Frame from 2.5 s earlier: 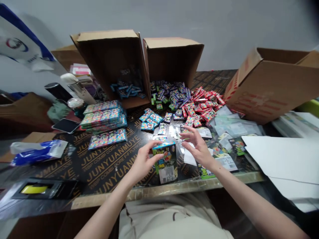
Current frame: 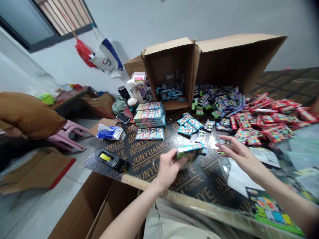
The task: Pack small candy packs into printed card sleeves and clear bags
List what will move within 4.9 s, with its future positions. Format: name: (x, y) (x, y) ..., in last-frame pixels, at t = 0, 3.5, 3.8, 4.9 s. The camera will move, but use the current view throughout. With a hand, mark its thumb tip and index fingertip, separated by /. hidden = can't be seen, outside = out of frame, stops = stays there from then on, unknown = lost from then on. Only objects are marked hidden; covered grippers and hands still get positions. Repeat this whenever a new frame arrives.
red candy pack: hidden (204, 152) (200, 173) (216, 149)
left hand: (187, 159)/(188, 152) (178, 184)/(177, 167) (191, 173)/(193, 170) (217, 172)/(198, 138)
right hand: (222, 148)/(218, 141) (198, 167)/(200, 144) (197, 179)/(195, 155) (221, 162)/(211, 147)

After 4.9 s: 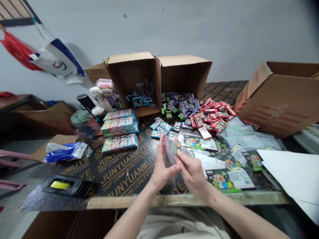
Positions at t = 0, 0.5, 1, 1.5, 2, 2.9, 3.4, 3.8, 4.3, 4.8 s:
green and black card sleeve in clear bag: (170, 153) (165, 181) (163, 184) (167, 177) (174, 163) (176, 172) (178, 175) (180, 175) (154, 164) (141, 172)
left hand: (177, 164)/(163, 139) (171, 177)/(178, 165) (167, 168)/(171, 163) (162, 161)/(164, 168) (170, 166)/(170, 159) (171, 159)/(173, 155) (175, 166)/(176, 163) (176, 174)/(182, 171) (137, 155)/(136, 153) (135, 165)/(130, 156)
right hand: (180, 155)/(173, 145) (173, 170)/(178, 164) (179, 157)/(177, 143) (171, 165)/(168, 162) (178, 164)/(173, 156) (182, 158)/(181, 153) (185, 164)/(180, 161) (189, 170)/(183, 165) (172, 166)/(167, 159) (155, 141)/(154, 140)

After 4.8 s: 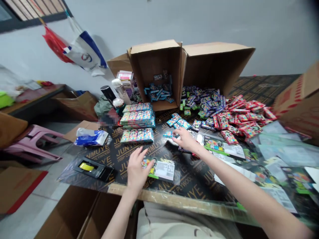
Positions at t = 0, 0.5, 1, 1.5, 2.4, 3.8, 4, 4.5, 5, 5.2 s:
green and black card sleeve in clear bag: (159, 169) (151, 166) (158, 167) (158, 170) (160, 167) (156, 168) (156, 169) (164, 165) (161, 168) (164, 169)
blue candy pack: (169, 135) (181, 168) (184, 169) (184, 170) (181, 163) hidden hidden hidden hidden hidden
purple candy pack: (185, 146) (185, 146) (185, 146) (185, 146) (185, 146) (186, 171) (185, 161) (187, 163) (190, 198) (179, 165)
left hand: (153, 161)/(149, 151) (175, 171)/(174, 165) (165, 179)/(167, 155) (168, 181)/(169, 155) (170, 178)/(165, 150) (187, 165)/(184, 157) (186, 159)/(180, 151) (170, 176)/(170, 149) (187, 188)/(188, 164) (182, 169)/(179, 161)
right hand: (173, 139)/(172, 138) (186, 180)/(182, 157) (185, 182)/(183, 161) (187, 183)/(183, 161) (183, 176)/(184, 154) (196, 173)/(187, 157) (191, 175)/(191, 148) (191, 174)/(191, 152) (208, 209)/(187, 171) (201, 169)/(200, 147)

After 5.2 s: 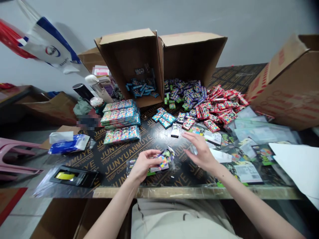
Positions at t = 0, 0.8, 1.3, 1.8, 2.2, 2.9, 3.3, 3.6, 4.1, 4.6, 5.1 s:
green and black card sleeve in clear bag: (147, 165) (152, 165) (154, 160) (153, 161) (147, 164) (153, 162) (151, 161) (154, 158) stops
red candy pack: (188, 123) (188, 123) (189, 122) (187, 124) (175, 148) (180, 150) (177, 156) (177, 151) hidden hidden hidden
purple candy pack: (163, 159) (176, 162) hidden hidden hidden hidden hidden hidden hidden hidden hidden
left hand: (165, 163)/(163, 155) (159, 174)/(158, 148) (161, 168)/(160, 146) (162, 168)/(161, 149) (172, 150)/(165, 141) (162, 172)/(160, 146) (157, 171)/(155, 145) (159, 167)/(156, 143) (162, 164)/(160, 145) (163, 166)/(161, 146) (163, 167)/(162, 148)
right hand: (182, 160)/(180, 140) (177, 175)/(173, 148) (190, 128)/(188, 120) (185, 130)/(187, 119) (175, 161)/(174, 140) (181, 160)/(179, 142) (180, 167)/(177, 145) (178, 166)/(179, 140) (230, 121)/(229, 114) (185, 107)/(183, 106) (189, 105)/(186, 101)

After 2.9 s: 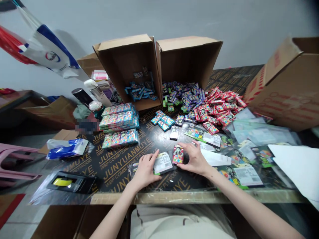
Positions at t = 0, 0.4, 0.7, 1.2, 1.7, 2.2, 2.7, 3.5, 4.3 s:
red candy pack: (178, 154) (176, 160) (175, 156) hidden hidden hidden hidden hidden hidden
green candy pack: hidden hidden hidden hidden hidden (184, 107) (173, 114) (170, 160) (179, 155)
green candy pack: hidden hidden hidden hidden hidden hidden (178, 111) (177, 120) (177, 120)
left hand: (161, 176)/(159, 150) (156, 175)/(153, 148) (158, 171)/(154, 146) (161, 168)/(159, 149) (162, 170)/(160, 150) (162, 171)/(161, 152) (164, 170)/(160, 150) (169, 158)/(165, 154) (165, 170)/(158, 145)
right hand: (180, 164)/(178, 145) (179, 171)/(175, 149) (177, 170)/(178, 144) (228, 123)/(228, 116) (184, 110)/(182, 109) (187, 107)/(184, 103) (178, 110)/(175, 109) (178, 177)/(175, 153) (183, 167)/(178, 147)

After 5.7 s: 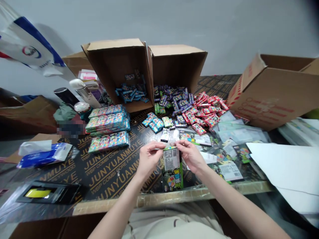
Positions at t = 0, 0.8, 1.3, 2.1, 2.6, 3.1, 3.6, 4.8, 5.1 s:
green and black card sleeve in clear bag: (172, 169) (177, 169) (176, 168) (176, 168) (174, 169) (174, 171) (170, 168) (162, 167) (165, 172)
white sticker sheet: (207, 158) (207, 158) (198, 159) (197, 152) (195, 155) (200, 155) stops
left hand: (165, 150)/(168, 148) (171, 152)/(171, 155) (170, 151)/(179, 150) (169, 152)/(177, 148) (168, 153)/(176, 150) (168, 156)/(170, 159) (162, 153)/(162, 149) (161, 155)/(159, 147) (163, 156)/(164, 151)
right hand: (177, 145)/(176, 143) (187, 154)/(181, 149) (210, 154)/(209, 154) (212, 153)/(208, 153) (206, 149)/(206, 151) (175, 152)/(176, 151) (180, 140)/(178, 135) (214, 147)/(213, 146) (172, 150)/(174, 137)

